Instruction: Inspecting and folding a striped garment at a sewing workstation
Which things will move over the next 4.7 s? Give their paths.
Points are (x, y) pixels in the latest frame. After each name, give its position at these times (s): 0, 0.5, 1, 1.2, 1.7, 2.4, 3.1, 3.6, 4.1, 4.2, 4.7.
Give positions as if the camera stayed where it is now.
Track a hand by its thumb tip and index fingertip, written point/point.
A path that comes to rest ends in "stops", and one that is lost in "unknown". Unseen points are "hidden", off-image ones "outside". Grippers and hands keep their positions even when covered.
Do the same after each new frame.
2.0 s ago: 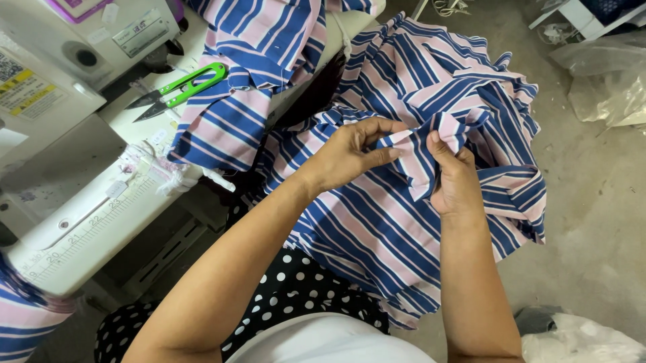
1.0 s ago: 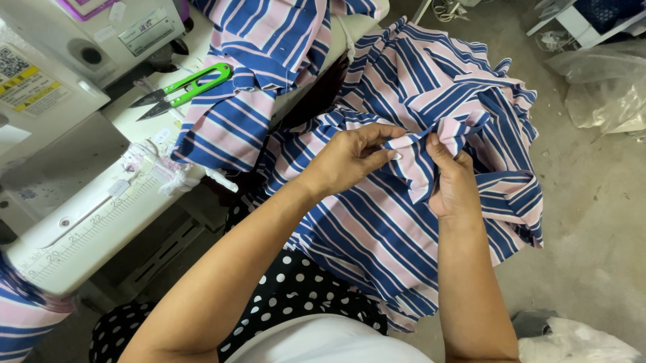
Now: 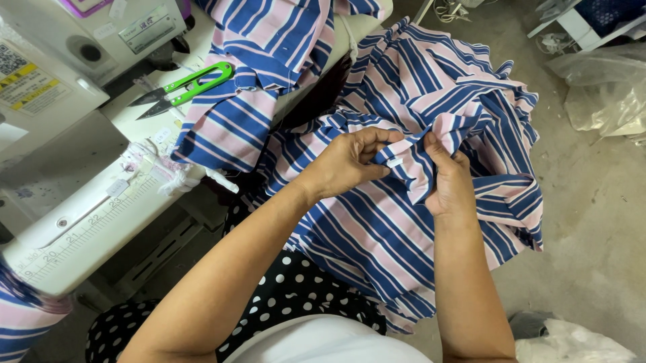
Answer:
blue and pink striped garment: (423, 185) (423, 184) (439, 186) (433, 184) (430, 205) (464, 209) (420, 200) (411, 187) (444, 205) (440, 202) (420, 188)
left hand: (389, 171)/(404, 134) (388, 174)/(405, 136) (421, 164)/(452, 142) (405, 139)/(429, 124) (309, 157)/(309, 155) (277, 135)/(270, 149) (291, 205)/(313, 191) (323, 210)/(342, 202) (430, 137)/(429, 146) (423, 137)/(418, 138) (335, 171)/(314, 120)
right hand: (428, 128)/(425, 139) (425, 127)/(425, 139) (441, 198)/(455, 181) (490, 216)/(494, 199) (539, 289)/(528, 265) (632, 272)/(632, 263) (530, 155)/(529, 150) (508, 116)/(504, 112) (420, 285)/(413, 276) (409, 288)/(404, 282) (510, 291)/(498, 258)

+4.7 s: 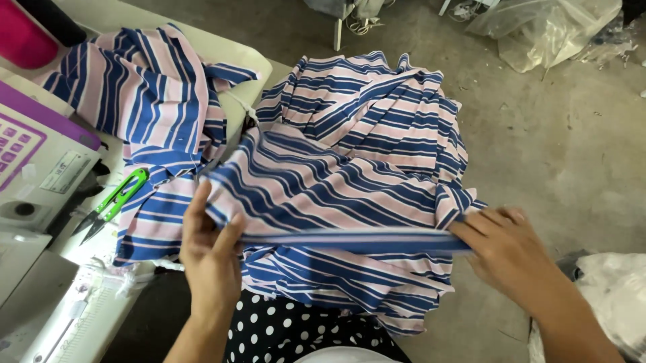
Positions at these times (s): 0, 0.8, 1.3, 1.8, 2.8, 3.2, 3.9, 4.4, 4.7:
blue and pink striped garment: (338, 202) (339, 208) (346, 215) (346, 221) (346, 221) stops
left hand: (245, 222)/(216, 186) (268, 274)/(273, 255) (309, 229)/(312, 208) (353, 191)/(359, 175) (236, 257)/(246, 230) (222, 258)/(226, 248) (213, 250)/(210, 242) (197, 243)/(191, 236) (199, 247)/(191, 236)
right hand: (472, 258)/(445, 232) (365, 106)/(356, 96) (401, 162)/(399, 155) (374, 225)/(378, 222) (329, 295)/(315, 288) (409, 275)/(405, 268) (454, 244)/(454, 230) (474, 255)/(474, 242) (447, 253)/(448, 252)

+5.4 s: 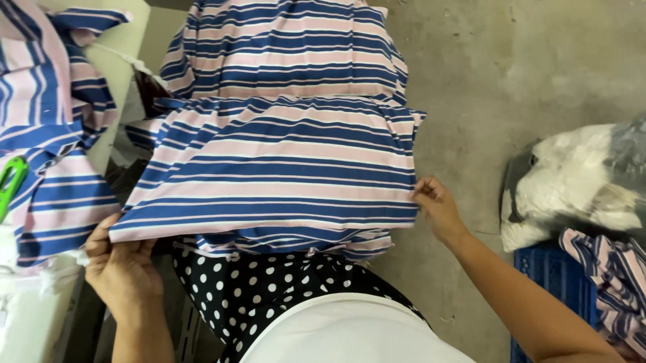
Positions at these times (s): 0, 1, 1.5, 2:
blue and pink striped garment: (283, 166) (298, 170) (297, 166) (284, 157)
left hand: (132, 233)/(115, 220) (204, 234)/(210, 226) (180, 224)/(180, 225) (67, 200)/(81, 209)
right hand: (413, 192)/(418, 189) (426, 140)/(431, 127) (414, 130)/(418, 105) (428, 153)/(420, 126)

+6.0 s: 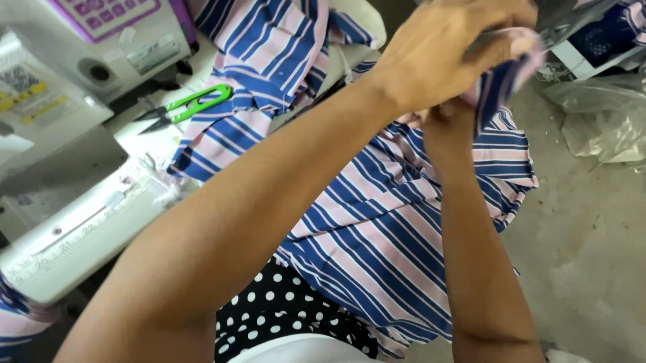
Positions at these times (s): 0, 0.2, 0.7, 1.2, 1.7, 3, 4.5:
blue and pink striped garment: (409, 207) (413, 196) (396, 198) (389, 196) (388, 196) (390, 192) (388, 207)
right hand: (415, 103)/(414, 103) (425, 114)/(416, 122) (413, 126)/(404, 136) (407, 131)/(397, 144) (401, 129)/(392, 146) (399, 133)/(402, 117) (420, 205)/(433, 178)

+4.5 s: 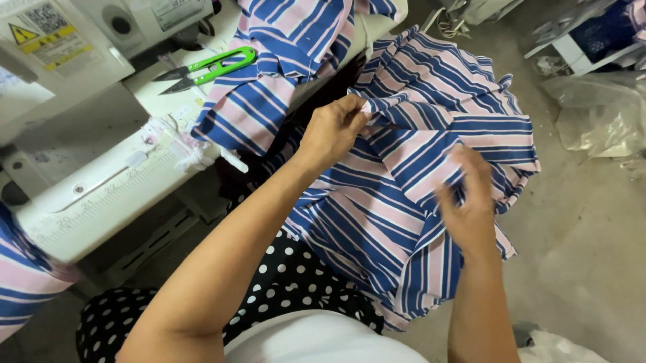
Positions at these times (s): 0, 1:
blue and pink striped garment: (409, 182) (430, 172)
left hand: (371, 114)/(372, 110) (424, 121)/(399, 135)
right hand: (442, 180)/(457, 153) (520, 98)/(499, 90)

